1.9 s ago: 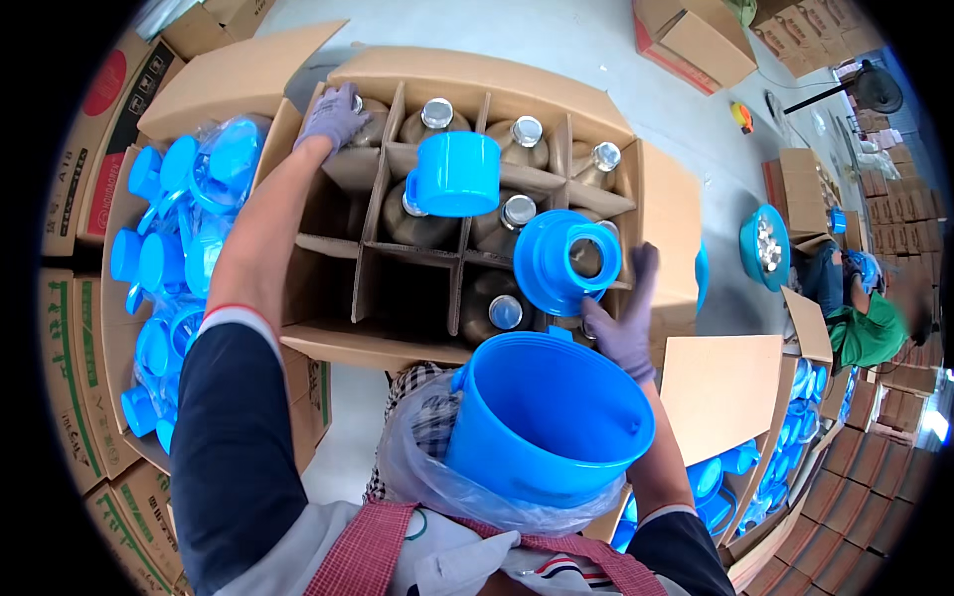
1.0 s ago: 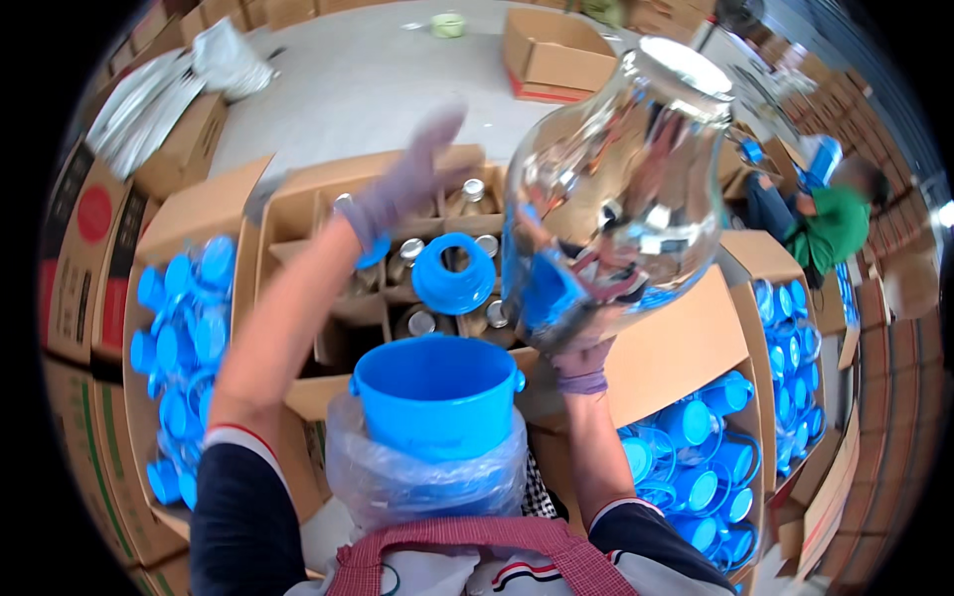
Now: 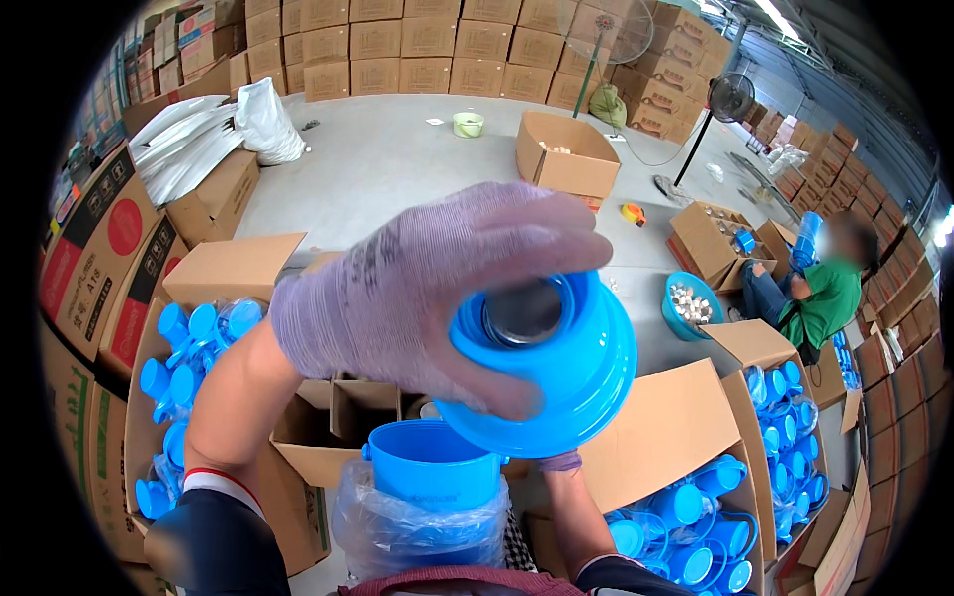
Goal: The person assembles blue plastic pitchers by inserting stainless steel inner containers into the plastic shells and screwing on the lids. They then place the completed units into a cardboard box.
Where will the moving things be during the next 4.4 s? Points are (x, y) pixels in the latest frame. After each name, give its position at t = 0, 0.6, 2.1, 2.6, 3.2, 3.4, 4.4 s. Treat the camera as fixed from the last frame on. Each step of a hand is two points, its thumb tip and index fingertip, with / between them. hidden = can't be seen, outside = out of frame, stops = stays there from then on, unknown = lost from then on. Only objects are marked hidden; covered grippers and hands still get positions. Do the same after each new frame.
shiny silver flask liner: (523, 320) (528, 371) hidden hidden hidden hidden hidden
blue screw-on pitcher collar: (540, 358) (476, 273) (443, 415) (462, 410) (440, 424) (439, 423) (431, 422)
left hand: (511, 393)/(602, 260) (445, 282)/(470, 125) (447, 419)/(440, 328) (475, 407)/(475, 333) (428, 384)/(411, 326) (441, 399)/(413, 323) (384, 409)/(368, 330)
right hand: (531, 393)/(550, 357) (548, 378)/(555, 335) (463, 378)/(427, 371) (457, 385)/(434, 354) (451, 391)/(434, 365) (458, 386)/(425, 372) (557, 345)/(480, 366)

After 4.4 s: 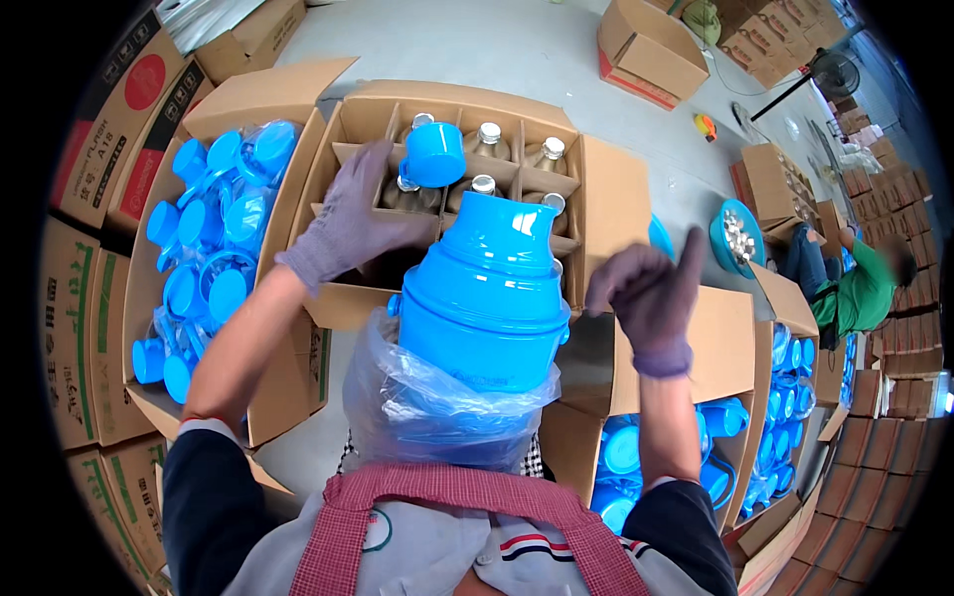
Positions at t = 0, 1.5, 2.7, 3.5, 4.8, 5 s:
blue pitcher shell in plastic bag: (465, 372) (440, 364) (399, 403) (406, 418) (131, 218) (145, 256)
blue screw-on pitcher collar: (495, 261) (462, 241) (244, 375) (254, 387) (110, 124) (140, 241)
left hand: (439, 236)/(441, 138) (447, 199)/(468, 177) (218, 354)/(256, 326) (207, 370)/(240, 336) (151, 330)/(147, 331) (114, 327)/(96, 316)
right hand: (660, 212)/(564, 209) (559, 280)/(578, 241) (496, 478)/(493, 451) (510, 482)/(505, 453) (130, 122)/(139, 117) (123, 197)/(127, 195)

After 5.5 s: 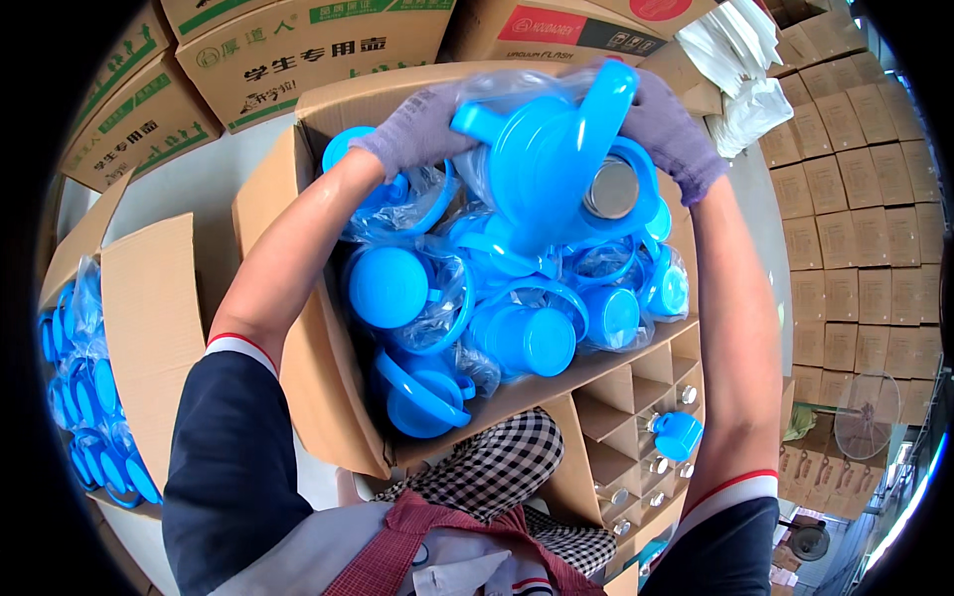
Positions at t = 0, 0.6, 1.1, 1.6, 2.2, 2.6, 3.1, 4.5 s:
blue pitcher shell in plastic bag: (525, 156) (452, 168) stops
shiny silver flask liner: (608, 189) (524, 144) (524, 144) hidden hidden hidden hidden hidden
blue screw-on pitcher collar: (589, 176) (463, 144) (463, 144) (463, 144) (463, 144) (463, 144) (463, 144) hidden
blue pitcher shell in plastic bag: (492, 256) (492, 256) (475, 274) (615, 300) (581, 525) (566, 547) (548, 535) (556, 556)
blue screw-on pitcher collar: hidden hidden hidden (662, 274) hidden hidden hidden (635, 504)
blue cup lid: (502, 241) (502, 241) (493, 243) (493, 266) (530, 472) (553, 501) (536, 471) (465, 146)
left hand: (485, 131)/(485, 103) (514, 213)/(492, 179) (467, 291)/(481, 276) unknown
right hand: (594, 96)/(579, 82) (565, 274)/(585, 241) (527, 244)/(529, 243) (675, 268)/(696, 221) (624, 566)/(663, 550) (603, 563)/(627, 546) (583, 567)/(603, 547) (552, 577)/(558, 556)

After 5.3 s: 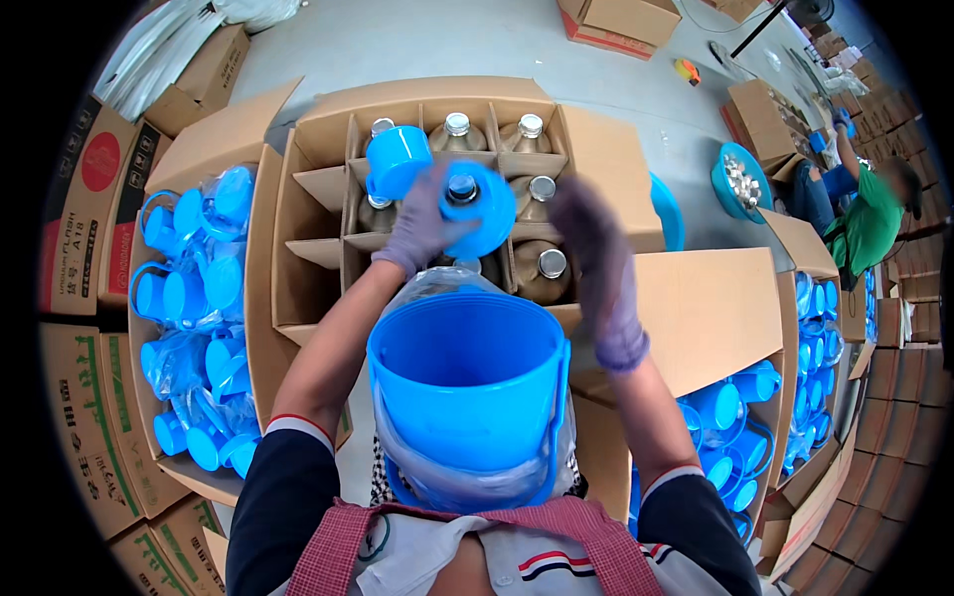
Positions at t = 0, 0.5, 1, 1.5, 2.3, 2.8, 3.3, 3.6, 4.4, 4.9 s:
blue pitcher shell in plastic bag: (468, 399) (515, 511) (530, 537) (501, 437) stops
blue screw-on pitcher collar: (471, 209) (476, 237) (476, 237) (482, 209) (524, 212) (524, 212) (524, 212) (475, 163) (659, 204) outside
shiny silver flask liner: (544, 271) (544, 271) (544, 271) (544, 271) (575, 254) (725, 177) (610, 137) (598, 163) (601, 166) (511, 125)
left hand: (465, 192)/(425, 137) outside/(456, 561) outside/(460, 588) (484, 218)/(479, 154) (581, 251)/(585, 207) unknown
right hand: (611, 224)/(578, 185) (661, 524)/(587, 408) (664, 532)/(591, 482) (622, 292)/(589, 270) (628, 317)/(623, 299) (707, 245)/(621, 179) (643, 250)/(617, 206) (586, 240)/(615, 219) (600, 232)/(598, 199) (606, 189)/(561, 170)

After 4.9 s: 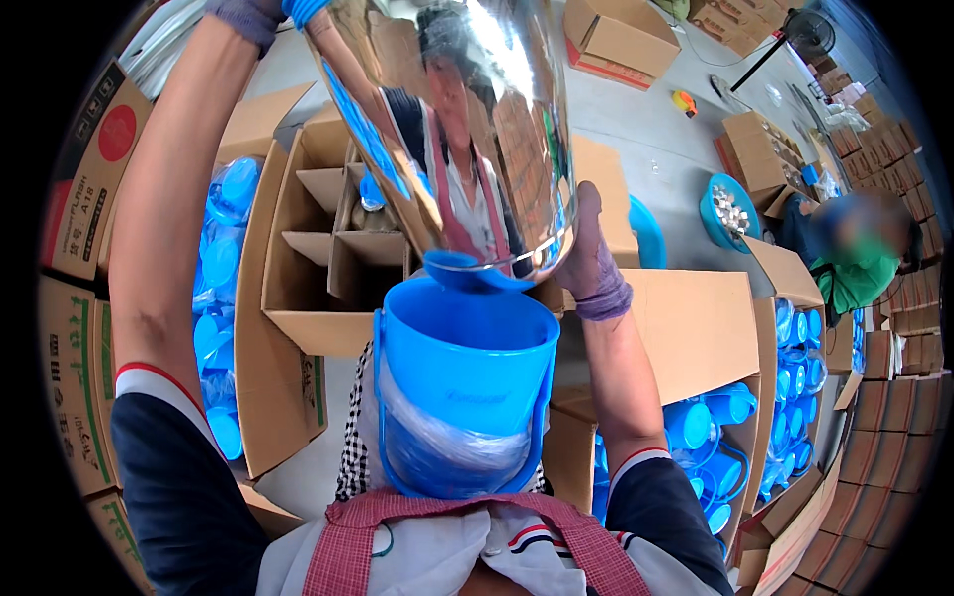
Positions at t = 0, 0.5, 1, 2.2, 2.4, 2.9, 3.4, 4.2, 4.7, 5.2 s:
blue pitcher shell in plastic bag: (465, 384) (465, 384) (465, 384) (465, 384) (465, 384) (465, 384) (465, 384) (435, 426) (372, 413) (379, 462)
blue screw-on pitcher collar: (303, 9) (458, 258) (447, 273) (462, 288) (473, 273) (465, 274) (467, 266) (461, 292) (231, 303) (240, 412)
right hand: (559, 197)/(522, 181) (549, 192)/(516, 169) (504, 234)/(444, 199) (517, 247)/(463, 239) (563, 206)/(489, 224) (599, 227)/(505, 218) (612, 203)/(530, 201) (507, 240)/(464, 236) (505, 461)/(509, 449) (467, 528)/(469, 508)

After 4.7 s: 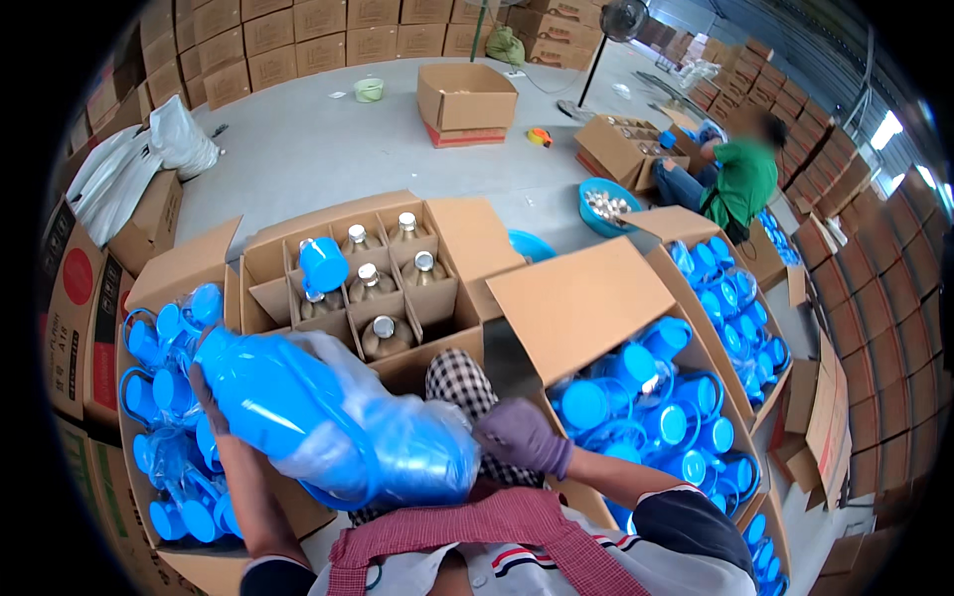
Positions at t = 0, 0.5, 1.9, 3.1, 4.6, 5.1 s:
blue pitcher shell in plastic bag: (358, 432) (377, 477) (354, 505) (176, 449) (189, 460) (177, 446)
blue screw-on pitcher collar: (231, 372) (253, 472) (262, 501) (190, 397) (171, 451) (171, 440)
shiny silver flask liner: hidden hidden hidden (195, 382) (165, 450) (169, 441)
left hand: (202, 367)/(221, 330) (225, 471)/(214, 446) (236, 490)/(236, 463) (169, 475)/(146, 457) (225, 462)/(230, 463) (234, 478)/(225, 459)
right hand: (474, 438)/(474, 427) (462, 494)/(455, 473) (477, 467)/(427, 404) (124, 379)/(137, 392) (122, 367)/(123, 359) (219, 386)/(217, 386)

